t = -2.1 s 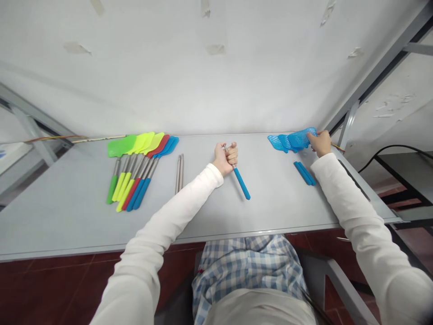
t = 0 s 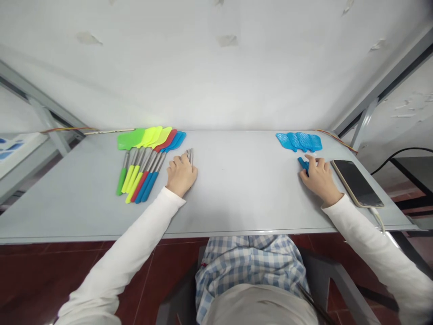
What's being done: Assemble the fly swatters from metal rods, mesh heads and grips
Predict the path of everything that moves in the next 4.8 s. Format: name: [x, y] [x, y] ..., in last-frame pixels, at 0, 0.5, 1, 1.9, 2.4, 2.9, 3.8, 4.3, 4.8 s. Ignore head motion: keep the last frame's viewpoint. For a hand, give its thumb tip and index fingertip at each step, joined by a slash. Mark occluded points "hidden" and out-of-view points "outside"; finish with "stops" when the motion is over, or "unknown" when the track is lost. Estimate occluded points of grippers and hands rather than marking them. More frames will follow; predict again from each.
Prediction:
metal rod: [191, 159] [189, 171] stops
blue mesh swatter head: [180, 139] [180, 139] [209, 131] [260, 116] [256, 118] [269, 120] [280, 141] stops
metal rod: [160, 162] [160, 162] [200, 156] [254, 148] [257, 149] [252, 155] [226, 145] [210, 152] [204, 170]
blue grip: [150, 187] hidden hidden [248, 175] [254, 179] [248, 191] [242, 164] [285, 164] [300, 165]
left hand: [192, 168]/[186, 155] [166, 167]/[163, 159] unknown
right hand: [304, 169]/[307, 156] [304, 170]/[307, 155] [282, 163]/[281, 153] [256, 115]/[258, 124] [259, 111]/[262, 126] [269, 118]/[274, 121] [240, 162]/[246, 173] [283, 170]/[285, 176] [301, 169]/[301, 158]

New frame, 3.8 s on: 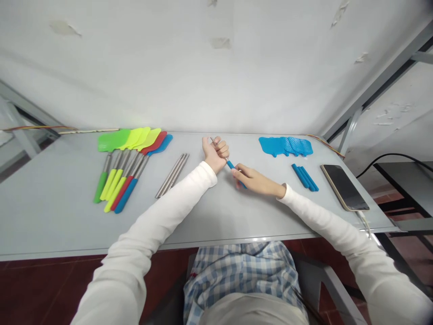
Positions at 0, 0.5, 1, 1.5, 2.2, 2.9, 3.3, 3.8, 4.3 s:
metal rod: [219, 150] [202, 157] [195, 175] [184, 165] [183, 176] stops
blue grip: [235, 171] [277, 169] [292, 170] [294, 172] [299, 176] stops
blue mesh swatter head: [165, 144] [165, 144] [165, 144] [165, 144] [165, 144] [258, 129] [256, 130] [250, 125] hidden
metal rod: [141, 167] [141, 167] [141, 167] [141, 167] [148, 164] [248, 170] [249, 165] [249, 163] [227, 161]
blue grip: [126, 195] [126, 195] [126, 195] [126, 195] [173, 200] [239, 207] [241, 195] [244, 197] [233, 203]
left hand: [210, 132]/[215, 144] [194, 115]/[194, 130] [198, 175]/[200, 161] [184, 178]/[178, 163] [150, 170]/[146, 166] [249, 172]/[244, 163] [257, 149]/[257, 154] [251, 147]/[253, 155] [227, 135]/[225, 151]
right hand: [232, 166]/[238, 178] [276, 175]/[277, 181] [294, 174]/[293, 163] [274, 170]/[272, 162] [255, 171]/[250, 170] [256, 139]/[245, 146] [254, 129]/[257, 145] [259, 116]/[261, 133] unknown

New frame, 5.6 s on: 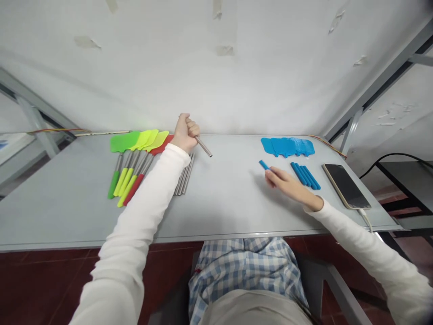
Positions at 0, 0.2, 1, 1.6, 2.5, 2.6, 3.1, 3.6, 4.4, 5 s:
metal rod: [200, 141] [204, 166] [193, 162] [184, 173] stops
blue grip: [267, 168] [280, 167] [290, 169] [292, 173] [292, 173] [292, 173] hidden hidden hidden hidden
red mesh swatter head: [164, 144] [164, 144] [164, 144] [164, 144] [252, 119] [256, 114] [259, 128] [255, 118] [240, 128] [261, 144]
metal rod: [146, 165] [146, 165] [146, 165] [146, 165] [225, 160] [242, 161] [253, 160] [251, 153] [242, 160] [230, 164]
red grip: [133, 190] [133, 190] [133, 190] [133, 190] [203, 193] [232, 193] [247, 190] [246, 191] [243, 198] [230, 209]
left hand: [195, 117]/[185, 127] [218, 140]/[209, 142] [190, 176]/[184, 161] [184, 173]/[172, 158] [230, 161]/[227, 157] [248, 164]/[244, 159] [258, 144]/[257, 154] [254, 146]/[254, 153] [245, 144]/[247, 149] [233, 136]/[227, 152]
right hand: [264, 172]/[268, 184] [278, 170]/[279, 170] [293, 176]/[291, 165] [289, 175]/[287, 169] [249, 156]/[245, 148] [254, 139]/[247, 140] [267, 121]/[265, 136] [267, 110]/[265, 126] [254, 120]/[252, 129] [267, 139]/[269, 143]

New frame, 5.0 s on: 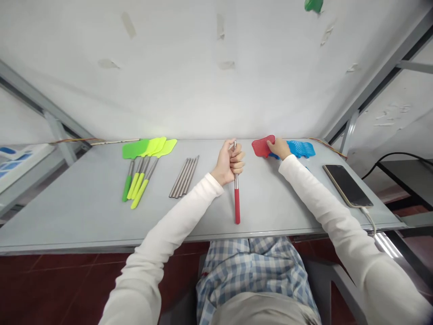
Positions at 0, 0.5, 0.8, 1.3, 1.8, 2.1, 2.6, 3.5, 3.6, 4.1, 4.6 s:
metal rod: [235, 165] [234, 154] [233, 150] [232, 143] [210, 167] [211, 163] [197, 166] [189, 177] stops
red grip: [237, 206] [248, 185] [249, 165] [245, 161] [288, 166] [285, 170] [287, 171] [293, 172] stops
metal rod: [152, 169] [152, 169] [152, 169] [152, 169] [152, 169] [152, 169] [152, 169] [152, 169] [152, 169] [152, 169] [160, 164]
yellow grip: [139, 194] [139, 194] [139, 194] [139, 194] [139, 194] [139, 194] [139, 194] [139, 194] [139, 194] [139, 194] [177, 194]
left hand: [238, 139]/[232, 154] [229, 131]/[232, 135] [218, 128]/[222, 133] [234, 125]/[233, 141] [221, 146]/[214, 148] [212, 176]/[214, 157] [195, 178]/[188, 164] [193, 166]/[190, 157] [194, 160]/[192, 153] [188, 160]/[188, 156] [161, 170]/[160, 166]
right hand: [269, 141]/[271, 145] [253, 161]/[251, 167] [244, 169]/[247, 175] [239, 158]/[245, 167] [282, 167]/[280, 159] [285, 171]/[282, 165] [285, 171]/[281, 163] [269, 171]/[265, 168] stops

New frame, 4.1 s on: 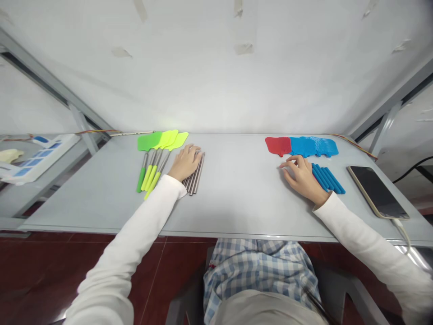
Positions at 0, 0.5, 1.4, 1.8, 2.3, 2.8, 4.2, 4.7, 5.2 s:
yellow mesh swatter head: [179, 140] [181, 139] [291, 126] [318, 111] [304, 126] [288, 140] [284, 147] stops
metal rod: [164, 162] [171, 158] [276, 165] [271, 184] [247, 173] [241, 169] [226, 159] [223, 167] [210, 178]
yellow grip: [152, 186] [187, 189] [263, 196] [263, 224] [247, 207] [243, 203] [295, 164] [296, 166] [306, 177]
left hand: [198, 154]/[199, 150] [172, 163]/[171, 159] [289, 144]/[284, 152] [280, 153]/[274, 165] [249, 152]/[246, 159] [240, 153]/[239, 160] [224, 129]/[220, 140] [225, 136]/[228, 143] [212, 164]/[211, 150]
right hand: [284, 170]/[280, 167] [286, 170]/[280, 167] [285, 125]/[274, 135] [303, 109]/[297, 119] [296, 126]/[309, 125] [290, 141]/[299, 135] [295, 171]/[294, 160] [296, 168]/[296, 164] [301, 169]/[295, 163]

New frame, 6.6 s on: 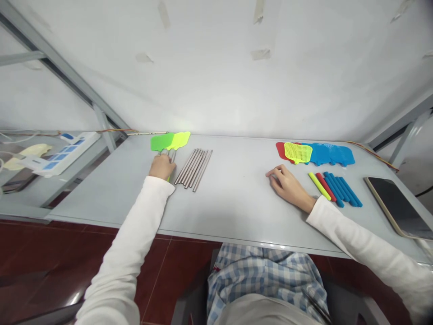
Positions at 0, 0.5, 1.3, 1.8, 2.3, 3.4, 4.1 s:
yellow mesh swatter head: [181, 139] [258, 133] [288, 128] [287, 115] [283, 110] [305, 153] [300, 159]
metal rod with yellow grip: [172, 163] [226, 170] [282, 183] [282, 183] [278, 184] [255, 176] [277, 166]
left hand: [175, 165]/[172, 161] [232, 168]/[231, 161] [288, 146]/[289, 157] [287, 142]/[287, 153] [283, 145]/[283, 157] [259, 142]/[256, 156] [276, 168]/[279, 177]
right hand: [272, 179]/[267, 177] [272, 173]/[265, 167] [296, 122]/[286, 140] [298, 106]/[284, 124] [296, 101]/[284, 119] [312, 148]/[324, 139] [299, 118]/[293, 119]

